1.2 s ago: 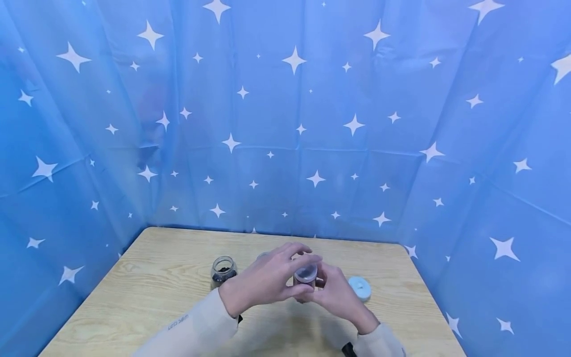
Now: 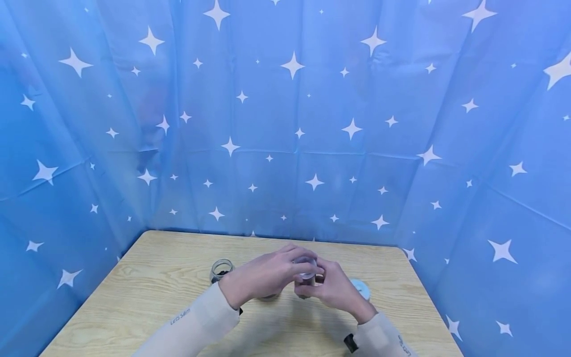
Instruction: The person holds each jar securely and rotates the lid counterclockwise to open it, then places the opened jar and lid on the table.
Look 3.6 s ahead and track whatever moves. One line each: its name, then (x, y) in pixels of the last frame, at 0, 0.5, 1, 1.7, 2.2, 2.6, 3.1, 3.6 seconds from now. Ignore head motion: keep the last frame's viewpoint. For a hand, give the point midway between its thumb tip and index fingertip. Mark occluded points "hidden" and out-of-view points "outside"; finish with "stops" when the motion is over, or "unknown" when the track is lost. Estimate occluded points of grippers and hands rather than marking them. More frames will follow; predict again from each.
small translucent round lid: (304, 265) (302, 266) (301, 266) (295, 266) (284, 270) (279, 283) (278, 307) (278, 320)
left hand: (313, 273) (318, 277) (318, 271) (314, 265) (302, 270) (297, 282) (295, 307) (292, 322)
right hand: (303, 278) (300, 278) (298, 278) (299, 278) (304, 275) (308, 269) (307, 266) (302, 268)

